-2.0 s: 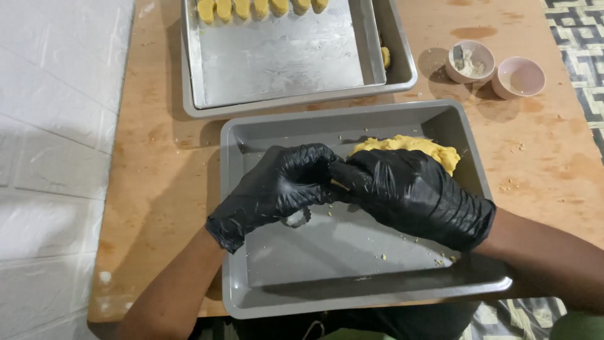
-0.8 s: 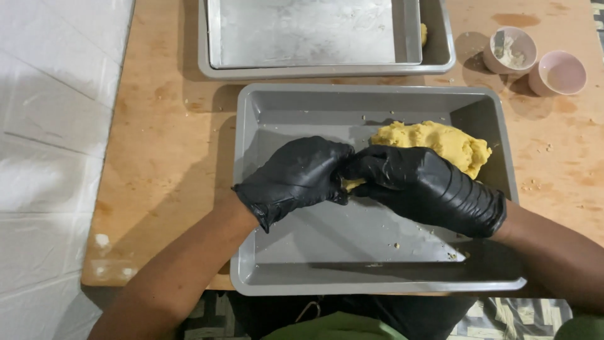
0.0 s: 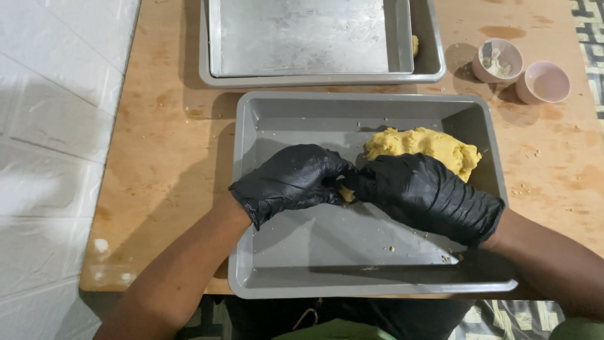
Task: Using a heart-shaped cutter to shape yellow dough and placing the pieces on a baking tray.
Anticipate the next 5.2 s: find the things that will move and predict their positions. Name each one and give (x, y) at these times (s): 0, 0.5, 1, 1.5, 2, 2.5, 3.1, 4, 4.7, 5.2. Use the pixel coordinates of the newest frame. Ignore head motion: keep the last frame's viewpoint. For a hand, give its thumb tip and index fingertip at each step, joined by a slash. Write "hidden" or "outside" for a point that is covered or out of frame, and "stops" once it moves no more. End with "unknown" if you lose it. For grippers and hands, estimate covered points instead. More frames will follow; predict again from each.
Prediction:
left hand: (353, 207)/(346, 185) (347, 203)/(348, 185) (343, 204)/(351, 186) (343, 205)/(348, 187) (341, 208)/(350, 189) (335, 213)/(347, 189) (335, 209)/(348, 190) (340, 205)/(347, 178) (340, 208)/(339, 176) (321, 193)/(330, 188)
right hand: (357, 206)/(351, 183) (367, 213)/(355, 192) (369, 204)/(362, 184) (360, 210)/(361, 187) (372, 204)/(359, 186) (366, 205)/(363, 178) (361, 214)/(350, 195) (354, 203)/(360, 177) (366, 217)/(357, 182) (354, 228)/(342, 180)

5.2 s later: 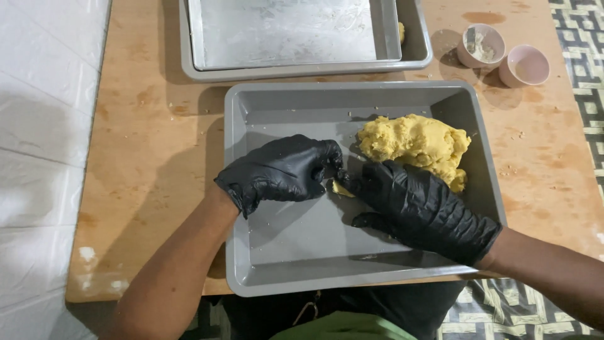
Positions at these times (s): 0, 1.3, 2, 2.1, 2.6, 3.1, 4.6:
left hand: (317, 184)/(326, 178) (334, 189)/(337, 164) (323, 199)/(339, 164) (322, 199)/(335, 168) (327, 201)/(339, 167) (335, 202)/(345, 167) (345, 201)/(347, 165)
right hand: (353, 216)/(339, 168) (338, 214)/(324, 168) (344, 219)/(336, 184) (351, 220)/(331, 183) (362, 233)/(353, 169) (372, 215)/(364, 160) (361, 187)/(357, 175)

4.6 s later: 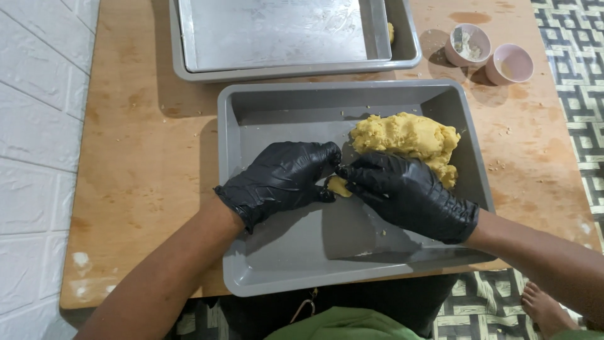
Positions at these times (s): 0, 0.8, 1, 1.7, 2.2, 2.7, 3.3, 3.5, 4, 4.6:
left hand: (338, 199)/(339, 164) (339, 197)/(338, 163) (335, 195)/(334, 159) (328, 197)/(334, 165) (321, 193)/(331, 170) (316, 192)/(328, 178) (317, 194)/(336, 174) (315, 192)/(342, 168) (321, 197)/(340, 170) (321, 199)/(339, 171)
right hand: (352, 186)/(349, 174) (353, 209)/(347, 178) (352, 209)/(344, 170) (349, 211)/(351, 183) (345, 227)/(336, 189) (339, 207)/(325, 188) (366, 196)/(343, 173) (373, 208)/(344, 183) (361, 210)/(349, 189) (342, 229)/(328, 194)

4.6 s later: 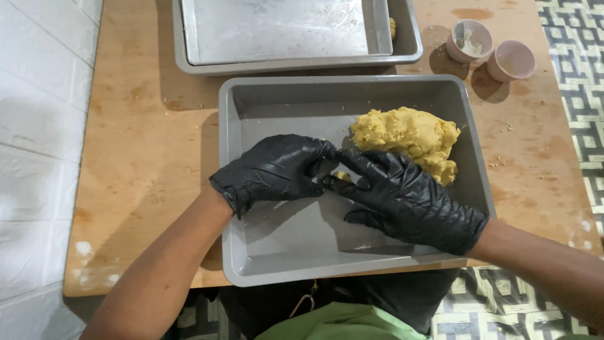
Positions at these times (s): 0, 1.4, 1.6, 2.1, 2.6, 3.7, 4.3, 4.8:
small metal heart-shaped cutter: (340, 179) (347, 184) (346, 184) (352, 186) stops
small piece of yellow dough: (343, 178) (346, 184) (345, 183) (352, 186) stops
left hand: (321, 191)/(339, 164) (351, 189)/(358, 161) (348, 190)/(348, 169) (356, 188)/(350, 174) (348, 195)/(354, 168) (349, 192)/(342, 184) (353, 190)/(348, 176) (353, 191)/(349, 176)
right hand: (341, 221)/(328, 186) (378, 200)/(359, 173) (383, 212)/(367, 193) (392, 203)/(369, 188) (390, 203)/(366, 187) (387, 207)/(365, 187) stops

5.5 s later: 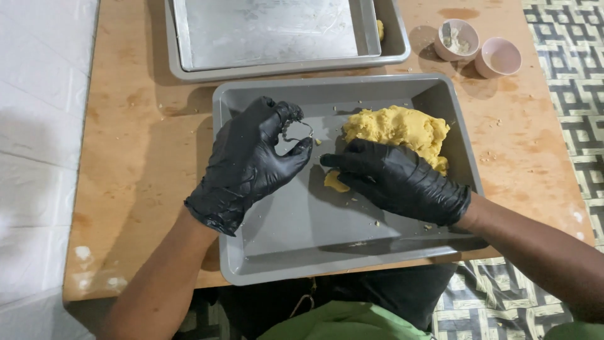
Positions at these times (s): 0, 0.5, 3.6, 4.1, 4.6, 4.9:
small metal heart-shaped cutter: (297, 132) (296, 136) (300, 156) (300, 157) (302, 156) (308, 160)
small piece of yellow dough: (336, 181) (336, 181) outside outside hidden hidden
left hand: (307, 137)/(297, 116) (310, 149)/(296, 118) (305, 162)/(302, 140) (305, 168)/(300, 141) (305, 161)/(303, 138) (309, 160)/(307, 150)
right hand: (341, 177)/(322, 162) (333, 180)/(320, 164) outside outside outside (403, 149)/(410, 137)

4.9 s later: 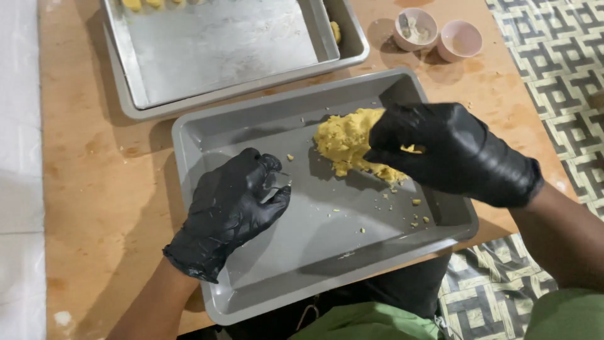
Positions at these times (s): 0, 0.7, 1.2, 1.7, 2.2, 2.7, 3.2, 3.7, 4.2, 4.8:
small metal heart-shaped cutter: (277, 182) (287, 189) (292, 191) (292, 191) (293, 192) (291, 192) (288, 196) (294, 194) stops
small piece of yellow dough: hidden (418, 171) (403, 199) (370, 192) (339, 185) (325, 209) (298, 196) (292, 197) (298, 193) (295, 198)
left hand: (279, 182)/(276, 171) (289, 193)/(285, 170) (298, 192)/(287, 166) (271, 173)/(261, 155) (286, 206)/(285, 175) (290, 200)/(289, 171) (294, 197)/(285, 184) (295, 199)/(290, 175) (294, 201)/(287, 174) (295, 197)/(285, 176)
right hand: (369, 159)/(374, 146) (429, 182)/(417, 155) (412, 217)/(401, 188) (380, 180)/(345, 164) (347, 187)/(335, 165) (329, 220)/(314, 203) (304, 204)/(297, 185) (298, 204)/(292, 184) (296, 201)/(289, 188) (304, 207)/(293, 198)

